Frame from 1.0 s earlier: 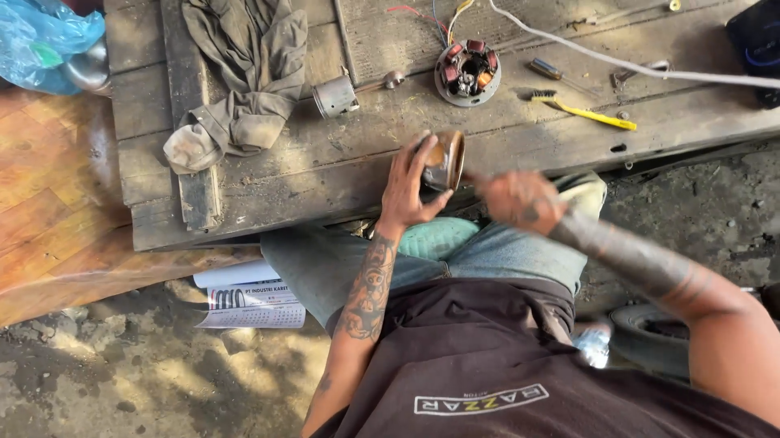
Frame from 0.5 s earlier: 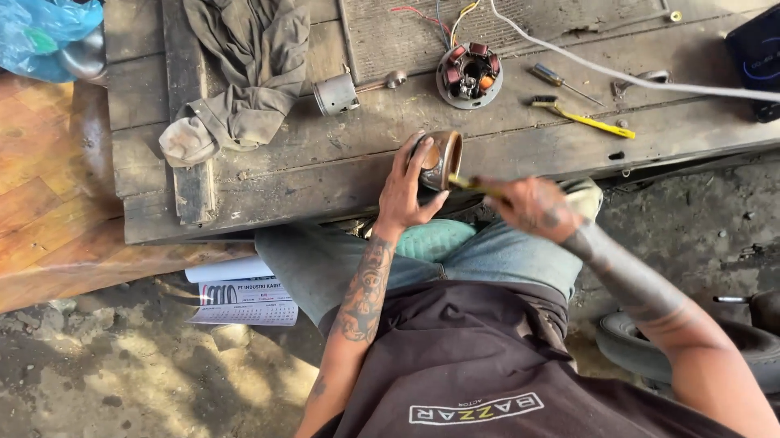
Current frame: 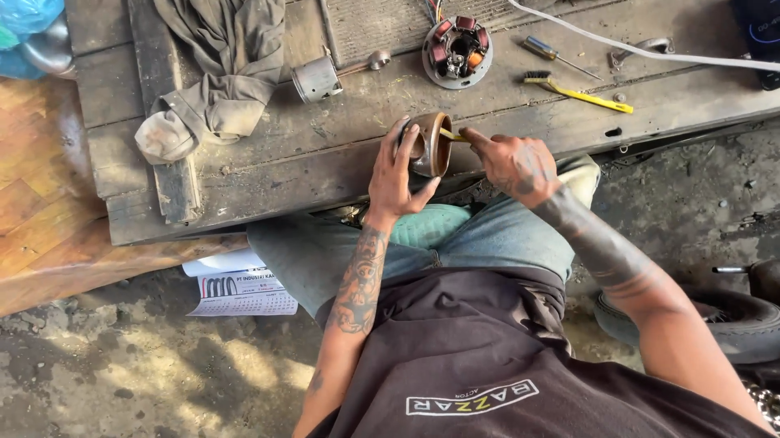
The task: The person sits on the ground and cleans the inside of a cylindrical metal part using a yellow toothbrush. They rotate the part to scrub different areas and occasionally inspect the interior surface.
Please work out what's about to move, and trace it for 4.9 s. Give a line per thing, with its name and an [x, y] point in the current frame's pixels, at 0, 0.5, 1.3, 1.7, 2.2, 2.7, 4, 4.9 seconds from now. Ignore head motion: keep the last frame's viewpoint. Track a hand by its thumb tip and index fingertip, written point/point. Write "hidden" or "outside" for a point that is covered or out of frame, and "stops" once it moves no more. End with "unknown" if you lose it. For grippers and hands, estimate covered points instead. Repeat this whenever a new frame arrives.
yellow toothbrush: [457, 137] [463, 144] [488, 158] [466, 176] [456, 170] [450, 170] [448, 152] [492, 145]
left hand: [439, 180]/[417, 125] [441, 179]/[421, 126] [433, 175]/[405, 123] [443, 181]/[402, 127] [442, 179]/[410, 128] [436, 172]/[406, 120] stops
right hand: [484, 153]/[465, 135] [486, 155]/[465, 134] [500, 178]/[496, 161] [480, 192]/[475, 174] [480, 197]/[469, 177] [477, 201]/[457, 179] [475, 173]/[458, 166] [516, 163]/[506, 146]

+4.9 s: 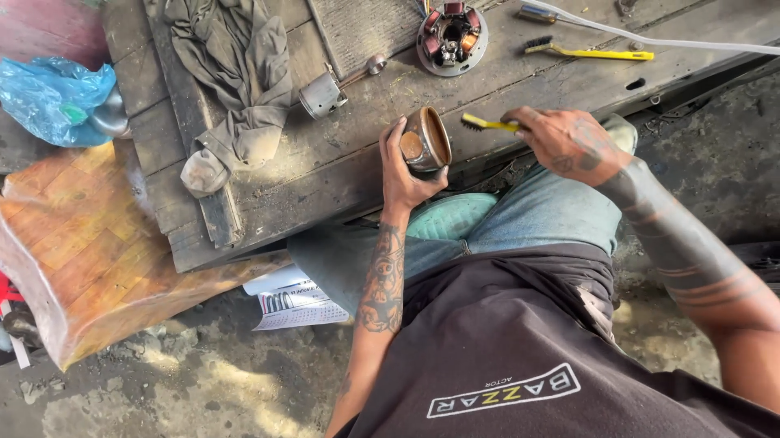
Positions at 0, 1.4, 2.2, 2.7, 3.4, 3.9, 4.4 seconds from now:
rusty cylindrical metal flywheel: [425, 140] [427, 140] [438, 129] [434, 141] stops
yellow toothbrush: [497, 124] [515, 91] [495, 109] [468, 137] [509, 108] [491, 123] [511, 97]
right hand: [525, 137]/[513, 122] [457, 123]/[480, 120] [460, 131]/[470, 126] [448, 148]/[458, 139] [481, 128]/[494, 124] [464, 132]/[488, 133] [490, 107]/[504, 107]

